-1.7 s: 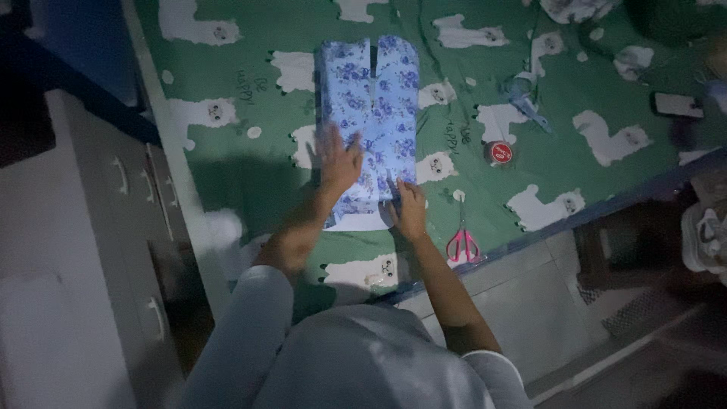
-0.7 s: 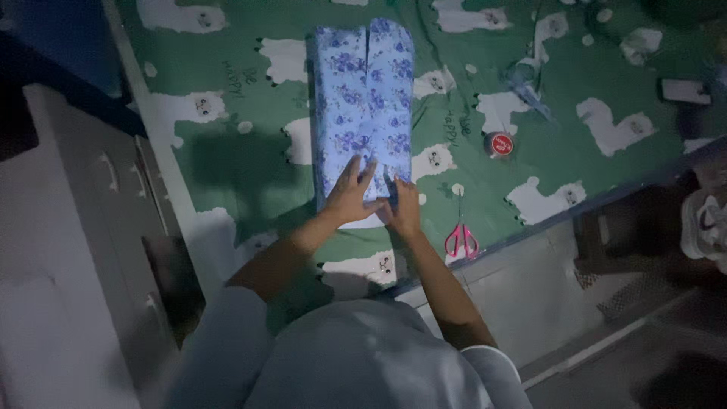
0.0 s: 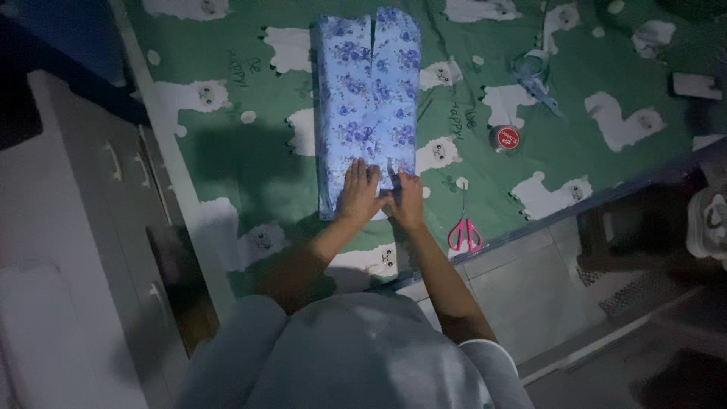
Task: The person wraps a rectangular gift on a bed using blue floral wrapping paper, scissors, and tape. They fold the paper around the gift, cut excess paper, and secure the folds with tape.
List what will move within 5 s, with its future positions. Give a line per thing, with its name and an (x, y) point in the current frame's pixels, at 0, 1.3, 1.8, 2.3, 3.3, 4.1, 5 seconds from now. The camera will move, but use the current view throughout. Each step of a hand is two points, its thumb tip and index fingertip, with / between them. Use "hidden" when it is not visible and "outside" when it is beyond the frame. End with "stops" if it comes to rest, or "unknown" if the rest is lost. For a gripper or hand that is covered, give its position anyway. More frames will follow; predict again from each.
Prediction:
left hand: (386, 197)/(375, 167) (382, 191)/(376, 161) (382, 192)/(377, 162) (382, 192)/(377, 162) (383, 195)/(376, 163) (380, 203)/(371, 157) (370, 153)/(365, 118)
right hand: (385, 195)/(402, 169) (376, 101)/(394, 79) (378, 72)/(400, 53) (380, 61)/(398, 46) (388, 68)/(409, 34) (394, 196)/(404, 168) (381, 176)/(412, 150)

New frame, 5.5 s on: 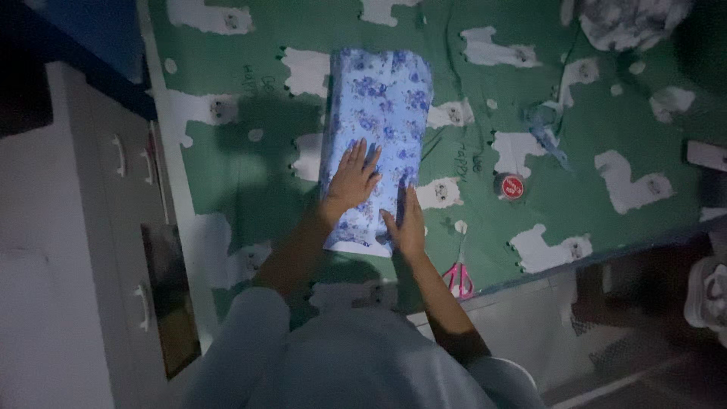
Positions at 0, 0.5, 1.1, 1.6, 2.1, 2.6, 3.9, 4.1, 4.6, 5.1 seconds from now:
left hand: (380, 175)/(378, 146) (388, 196)/(379, 141) (389, 197)/(381, 142) stops
right hand: (382, 211)/(413, 184) (385, 211)/(416, 178) (391, 102)/(415, 62) (392, 98)/(408, 61) (398, 96)/(415, 70) (388, 90)/(407, 65) (391, 107)/(413, 70) (392, 107)/(413, 74) (394, 105)/(413, 84) (395, 104)/(412, 84)

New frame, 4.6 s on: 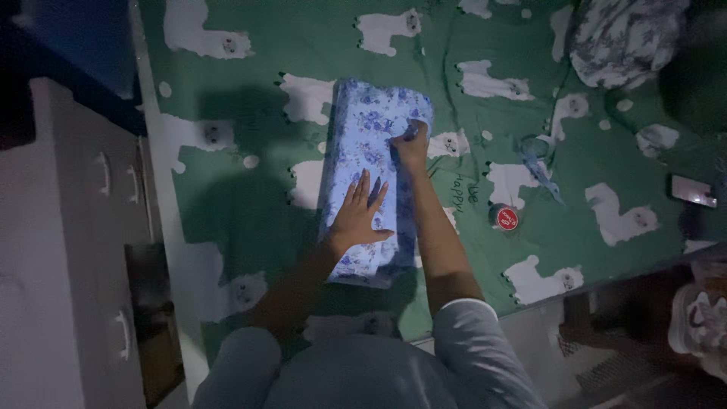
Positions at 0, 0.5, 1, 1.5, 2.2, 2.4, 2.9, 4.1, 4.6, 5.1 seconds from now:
left hand: (391, 236)/(385, 182) (393, 237)/(385, 186) (394, 232)/(386, 183) (390, 239)/(386, 184) (377, 289)/(386, 269) (367, 305)/(375, 290) (352, 285)/(357, 277) (351, 280)/(348, 277) (350, 275)/(349, 273) (343, 283)/(341, 278)
right hand: (394, 140)/(413, 121) (395, 140)/(412, 121) (403, 139)/(417, 128) (397, 141)/(416, 131) (400, 135)/(416, 125) (400, 135)/(415, 126) (397, 140)/(417, 129) (406, 136)/(419, 130) (403, 136)/(443, 127) (396, 149)/(452, 148)

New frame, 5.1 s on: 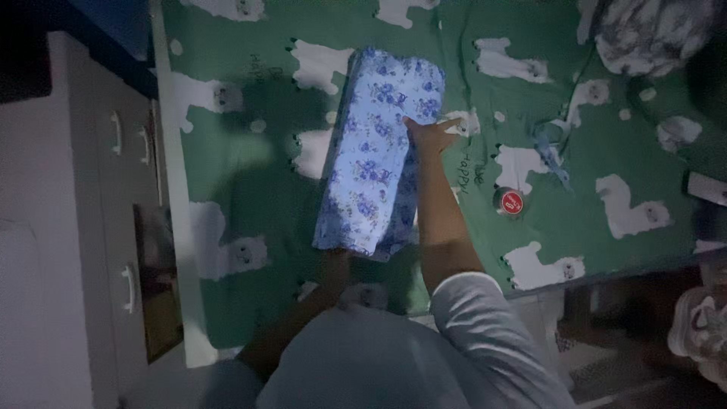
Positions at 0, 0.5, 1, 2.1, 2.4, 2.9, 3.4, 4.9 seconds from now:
left hand: (345, 251)/(344, 246) (345, 254)/(342, 245) (351, 217)/(350, 193) (378, 162)/(375, 134) (375, 163)/(374, 135) (385, 174)/(374, 134) (386, 180)/(376, 137) (387, 186)/(379, 139)
right hand: (406, 118)/(463, 120) (403, 117)/(458, 105) (399, 121)/(449, 104) (390, 203)/(407, 175) (384, 200)/(403, 174) (387, 191)/(402, 172) (386, 195)/(406, 169) (402, 197)/(420, 174)

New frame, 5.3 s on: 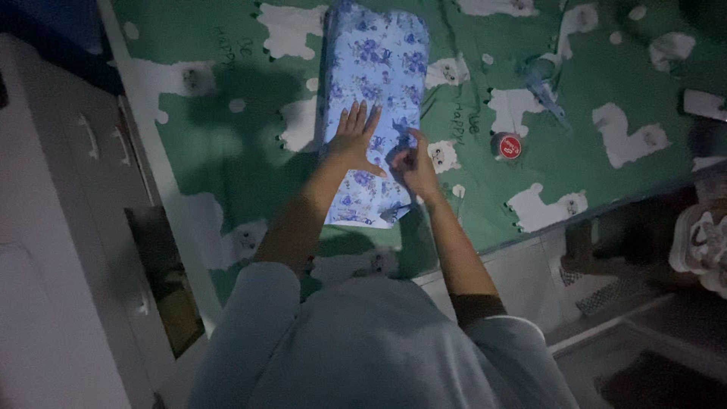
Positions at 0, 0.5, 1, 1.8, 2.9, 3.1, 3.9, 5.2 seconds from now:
gift in blue floral wrapping paper: (373, 114) (373, 114) (373, 116) (372, 119) (369, 142) (372, 138) (379, 137) (375, 128)
left hand: (380, 179)/(375, 107) (379, 178)/(370, 107) (377, 179)/(370, 110) (381, 159)/(365, 110) (364, 217)/(375, 181) (366, 209)/(378, 180) (370, 209)/(385, 179) (360, 199)/(388, 180)
right hand: (398, 164)/(407, 128) (386, 163)/(383, 119) (384, 165)/(383, 121) (381, 165)/(417, 123) (391, 230)/(432, 219) (393, 232)/(432, 219) (387, 246)/(401, 239) (369, 207)/(371, 200)

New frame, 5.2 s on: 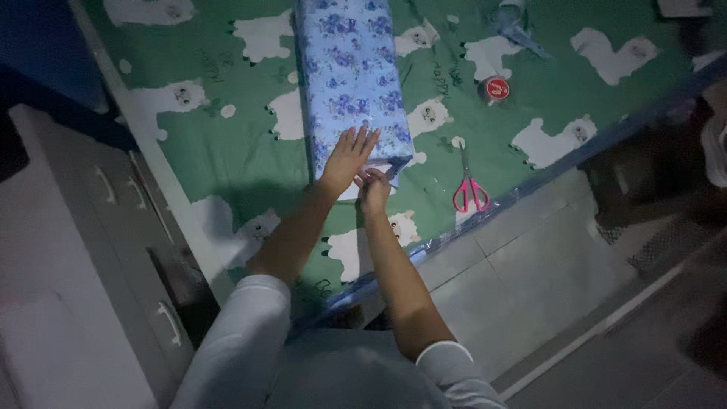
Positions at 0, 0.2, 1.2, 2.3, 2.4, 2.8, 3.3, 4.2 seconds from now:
left hand: (357, 162)/(376, 130) (355, 165)/(375, 132) (358, 168)/(377, 133) (361, 160)/(376, 134) (361, 160)/(375, 135) (358, 162)/(373, 132) (357, 160)/(378, 131) (433, 191)/(420, 186)
right hand: (370, 171)/(370, 164) (369, 169)/(370, 162) (366, 164)/(372, 159) (368, 163)/(366, 162) (362, 164)/(363, 158) (361, 157)/(352, 156) (391, 273)/(384, 269) (464, 198)/(473, 186)

